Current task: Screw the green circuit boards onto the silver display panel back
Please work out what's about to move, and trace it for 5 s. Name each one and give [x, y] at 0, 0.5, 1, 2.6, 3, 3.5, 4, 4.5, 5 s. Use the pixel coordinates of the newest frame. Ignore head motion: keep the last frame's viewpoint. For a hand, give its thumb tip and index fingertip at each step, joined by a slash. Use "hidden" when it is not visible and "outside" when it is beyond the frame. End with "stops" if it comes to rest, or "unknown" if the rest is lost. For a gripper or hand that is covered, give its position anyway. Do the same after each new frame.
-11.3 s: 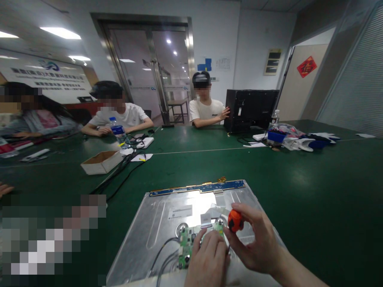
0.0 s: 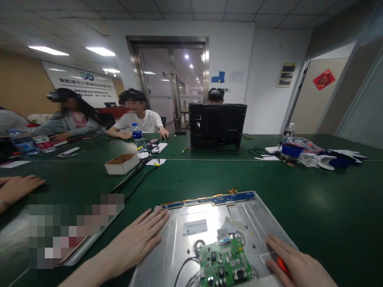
orange and black screwdriver: [282, 266] [273, 264] [263, 263] [244, 234] [202, 222] [212, 231] [257, 241] [241, 243] [253, 246]
green circuit board: [224, 262] [224, 262] [224, 262] [224, 262] [224, 262] [224, 262] [201, 257] [201, 234] [202, 260]
silver display panel: [212, 241] [205, 244] [201, 243] stops
left hand: [161, 240]/[170, 218] [160, 229]/[161, 215] outside/[161, 279] unknown

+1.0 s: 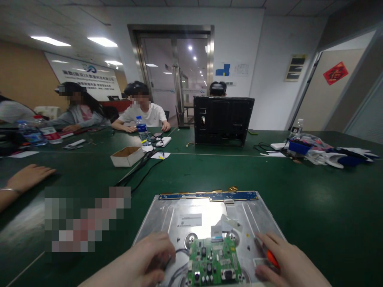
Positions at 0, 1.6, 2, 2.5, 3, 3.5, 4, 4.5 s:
orange and black screwdriver: [271, 257] [251, 229] [208, 215] [219, 224] [266, 237] [249, 238] [261, 241] [249, 251]
green circuit board: [214, 261] [214, 261] [214, 261] [214, 261] [214, 259] [213, 232] [214, 258] [215, 259]
right hand: [263, 268]/[252, 239] [246, 230]/[245, 234] [208, 220]/[207, 220] [216, 229]/[209, 223] [237, 267]/[228, 251] [238, 233]/[232, 236] [240, 260]/[231, 249] outside/[226, 236]

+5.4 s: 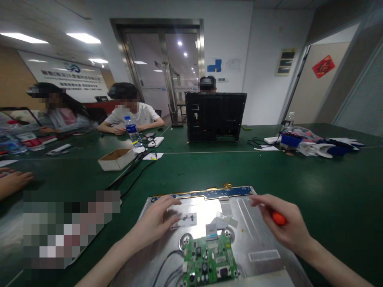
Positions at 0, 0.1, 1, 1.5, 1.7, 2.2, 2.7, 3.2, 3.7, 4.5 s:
orange and black screwdriver: [278, 218] [292, 213] [264, 215] [263, 214] [262, 214] [256, 207] [216, 186] [215, 187] [211, 195] [207, 201]
left hand: [179, 217]/[182, 208] [178, 217]/[182, 202] [187, 205]/[186, 202] [187, 217]/[186, 220] [188, 224]/[185, 228] [192, 237]/[193, 240] [193, 235]/[193, 238] [194, 233]/[194, 238] [192, 235]/[192, 239] [192, 235]/[190, 240]
right hand: [262, 212]/[251, 202] [280, 200]/[268, 190] [259, 192]/[254, 204] [258, 192]/[253, 205] [258, 193]/[253, 205] [254, 186]/[251, 200] [207, 190]/[211, 185] [207, 192]/[211, 183] [203, 204]/[207, 189] [200, 212]/[202, 196]

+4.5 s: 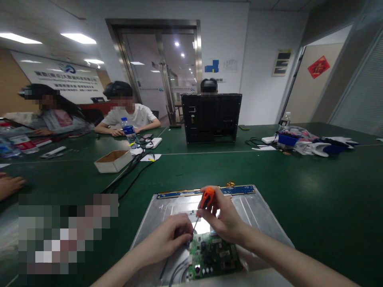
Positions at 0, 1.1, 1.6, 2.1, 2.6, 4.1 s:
orange and black screwdriver: [205, 202] [203, 203] [202, 203] [201, 204] [199, 204] [195, 208]
right hand: [198, 213]/[200, 197] [196, 216]/[198, 199] [196, 218]/[196, 199] [196, 218]/[194, 190] [200, 218]/[192, 190] [197, 221]/[186, 198]

